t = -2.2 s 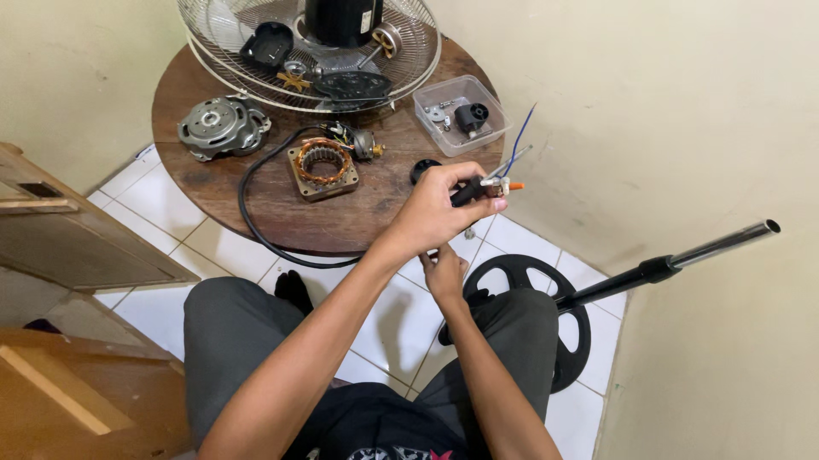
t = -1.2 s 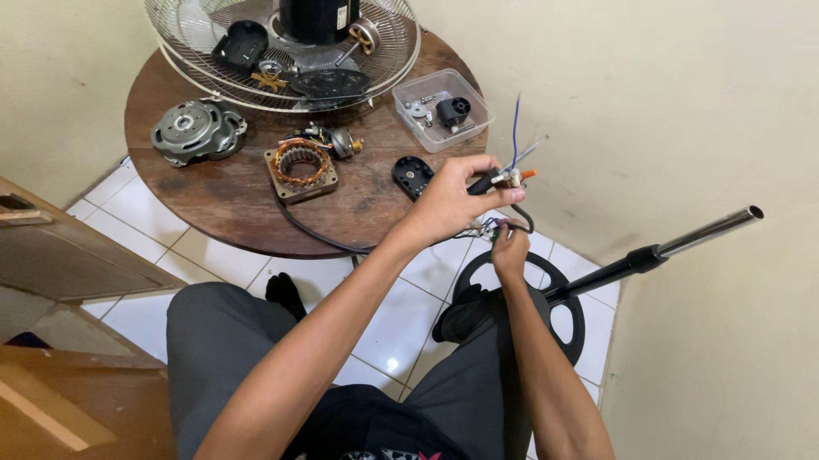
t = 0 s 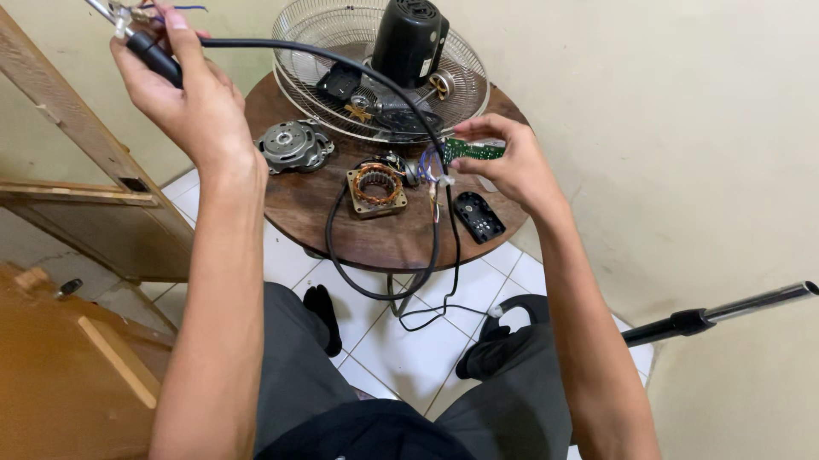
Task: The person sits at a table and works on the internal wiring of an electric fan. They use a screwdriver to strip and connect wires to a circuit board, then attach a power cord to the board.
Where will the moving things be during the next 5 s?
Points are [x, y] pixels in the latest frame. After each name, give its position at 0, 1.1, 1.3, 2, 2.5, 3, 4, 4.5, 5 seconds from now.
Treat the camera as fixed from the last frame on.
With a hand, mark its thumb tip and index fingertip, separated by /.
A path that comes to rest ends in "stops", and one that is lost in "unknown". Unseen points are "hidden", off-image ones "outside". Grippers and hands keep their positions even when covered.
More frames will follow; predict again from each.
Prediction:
black-handled screwdriver: [138, 43] [404, 214] [403, 212] [459, 176] [489, 153] [473, 146] stops
circuit board with wires: [471, 151] [481, 215] [476, 216] [527, 220] [538, 225] [512, 227] [471, 225] stops
black power cord with blue wire and orange cap: [346, 61] [442, 241] [435, 239] [495, 258] [504, 256] [477, 250] [416, 303] [427, 314] [425, 306]
left hand: [172, 17]/[168, 21] [423, 207]/[425, 211] [426, 205]/[426, 210] [456, 183]/[458, 167] [481, 158]/[490, 148] [471, 151]/[489, 149] [427, 239]/[431, 227] [446, 248]/[445, 231] [435, 243]/[434, 228]
right hand: [454, 162]/[456, 127] [483, 223]/[480, 207] [461, 234]/[463, 197] [494, 214]/[513, 192] [508, 218]/[519, 197] [487, 220]/[484, 196] [472, 241]/[472, 216] [476, 252]/[478, 228] [481, 253]/[484, 225]

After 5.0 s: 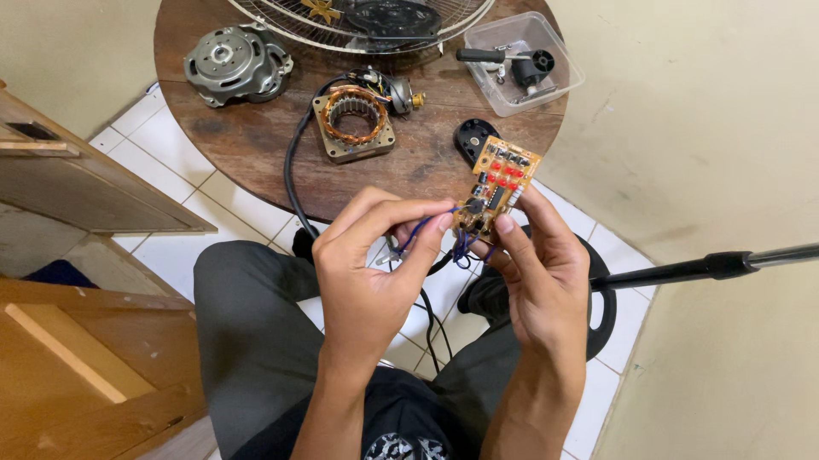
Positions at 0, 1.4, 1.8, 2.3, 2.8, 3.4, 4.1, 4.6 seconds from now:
circuit board with wires: [496, 184] [471, 189] [479, 188] [564, 125] [557, 138] [565, 140] [557, 143] [544, 145]
black power cord with blue wire and orange cap: [429, 313] [411, 302] [423, 285] [411, 266] [447, 276] [450, 316] [444, 345] [440, 350]
left hand: [443, 219]/[441, 198] [430, 191]/[432, 172] [431, 174]/[437, 156] [418, 124]/[422, 105] [487, 163]/[489, 145] [501, 210]/[510, 189] [505, 226]/[518, 201] [507, 223]/[512, 201]
right hand: [505, 222]/[509, 179] [477, 218]/[489, 173] [492, 213]/[502, 169] [576, 151]/[601, 108] [578, 168]/[592, 117] [549, 203]/[603, 127] [540, 210]/[597, 131] [534, 210]/[585, 133]

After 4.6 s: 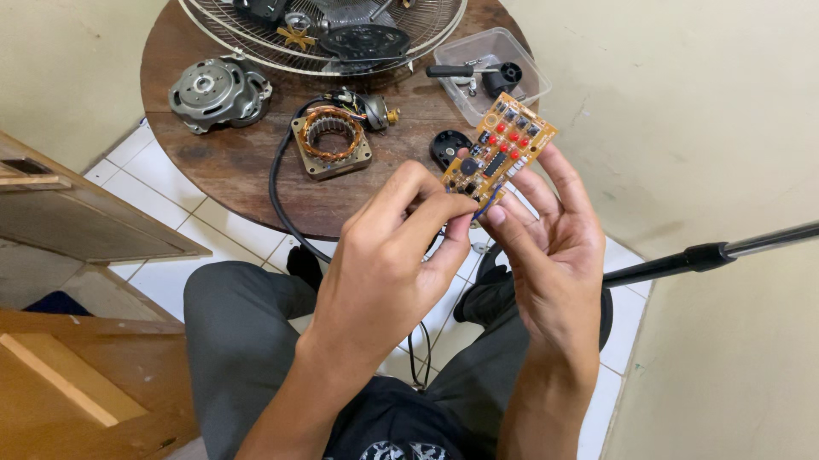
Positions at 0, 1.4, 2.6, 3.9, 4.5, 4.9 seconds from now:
circuit board with wires: [500, 151] [475, 165] [469, 165] [501, 154] [493, 153] [493, 156]
black power cord with blue wire and orange cap: [411, 348] [401, 310] [400, 314] [419, 316] [411, 350] [420, 294]
left hand: [466, 224]/[467, 203] [435, 217]/[434, 201] [435, 215]/[430, 199] [453, 218]/[449, 201] [452, 221]/[459, 196] [434, 218]/[451, 199]
right hand: [496, 211]/[538, 137] [466, 219]/[472, 206] [481, 215]/[502, 166] [481, 214]/[579, 138] [479, 218]/[549, 147] [466, 223]/[503, 169]

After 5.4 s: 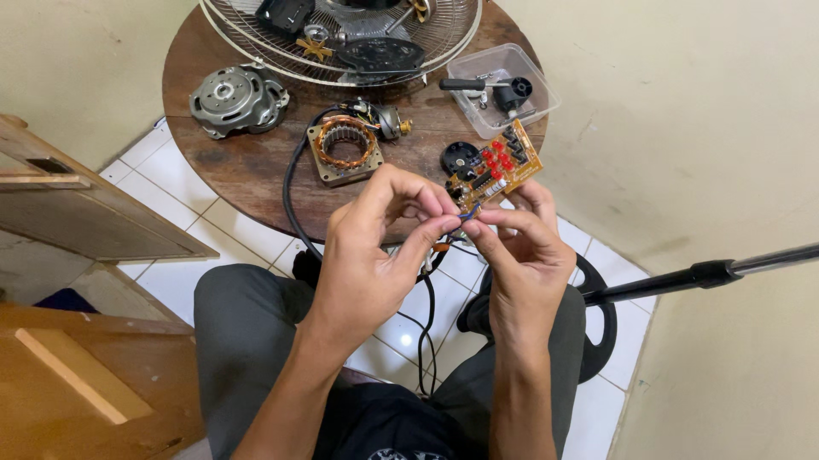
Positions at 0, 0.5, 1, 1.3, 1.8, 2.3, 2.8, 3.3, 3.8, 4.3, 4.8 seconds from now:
circuit board with wires: [496, 169] [487, 150] [495, 170] [502, 189] [479, 169] [470, 165] [472, 169] [456, 174] [478, 176] [499, 188] [489, 189]
black power cord with blue wire and orange cap: [430, 294] [435, 293] [429, 291] [430, 299] [424, 300] [421, 301] [422, 299] [409, 307] [408, 300] [409, 324] [408, 324]
left hand: [450, 219]/[431, 207] [456, 203]/[426, 203] [440, 219]/[431, 212] [448, 220]/[433, 209] [452, 206]/[433, 197] [448, 202]/[419, 200] [445, 213]/[412, 215] [436, 212]/[410, 205] [429, 215]/[433, 197] [444, 222]/[447, 201] [441, 219]/[447, 199]
right hand: [467, 229]/[481, 214] [470, 214]/[477, 196] [468, 228]/[498, 172] [470, 225]/[483, 182] [476, 204]/[477, 172] [474, 216]/[505, 174] [466, 221]/[474, 203] [465, 223]/[467, 212] [483, 215]/[511, 172] [484, 220]/[505, 180] [472, 229]/[495, 186]

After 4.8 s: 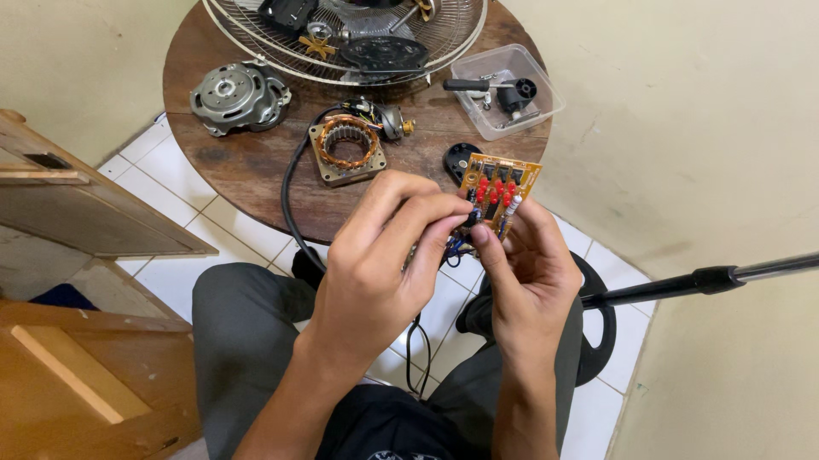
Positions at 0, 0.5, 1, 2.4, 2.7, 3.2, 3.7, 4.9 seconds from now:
circuit board with wires: [496, 192] [477, 184] [454, 209] [503, 200] [501, 202] [499, 200] [495, 202] [513, 214]
black power cord with blue wire and orange cap: [413, 328] [418, 294] [406, 302] [406, 344] [405, 350] [405, 350] [403, 354] [425, 253]
left hand: [449, 221]/[456, 201] [437, 185]/[438, 174] [419, 204]/[420, 192] [448, 232]/[447, 221] [444, 234]/[444, 222] [441, 235]/[439, 223] [445, 235]/[440, 226] [457, 233]/[453, 223]
right hand: [478, 232]/[502, 188] [469, 216]/[494, 172] [449, 218]/[462, 187] [510, 216]/[512, 183] [507, 218]/[514, 181] [505, 219]/[509, 182] [502, 219]/[505, 180] [488, 234]/[499, 209]

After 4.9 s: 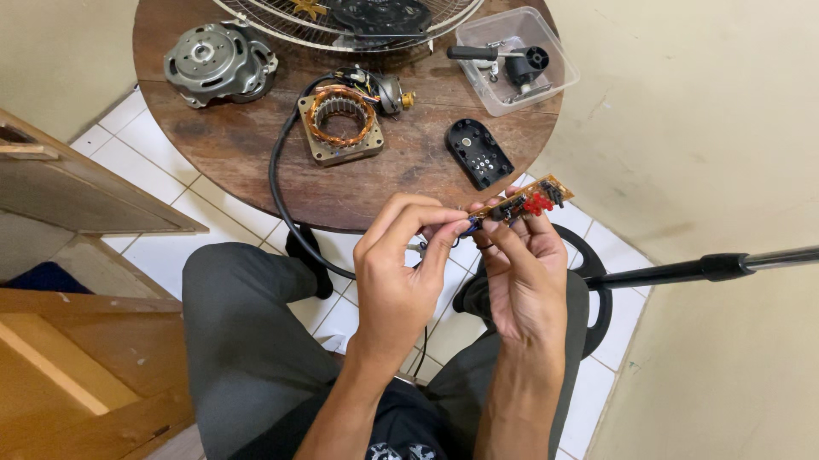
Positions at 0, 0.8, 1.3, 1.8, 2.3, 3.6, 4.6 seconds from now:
circuit board with wires: [522, 201] [495, 195] [486, 207] [498, 204] [488, 207] [457, 221] [478, 201]
black power cord with blue wire and orange cap: [425, 245] [422, 303] [415, 311] [420, 305] [414, 306] [409, 311] [388, 367]
left hand: [461, 223]/[457, 213] [453, 247]/[464, 222] [448, 257]/[443, 236] [443, 243]/[447, 222] [440, 229]/[435, 219] [444, 215]/[440, 208] [460, 229]/[453, 217]
right hand: [494, 223]/[506, 195] [485, 232]/[493, 208] [474, 242]/[483, 215] [478, 243]/[497, 214] [461, 254]/[485, 210] [448, 269]/[476, 190] [451, 225]/[497, 182]

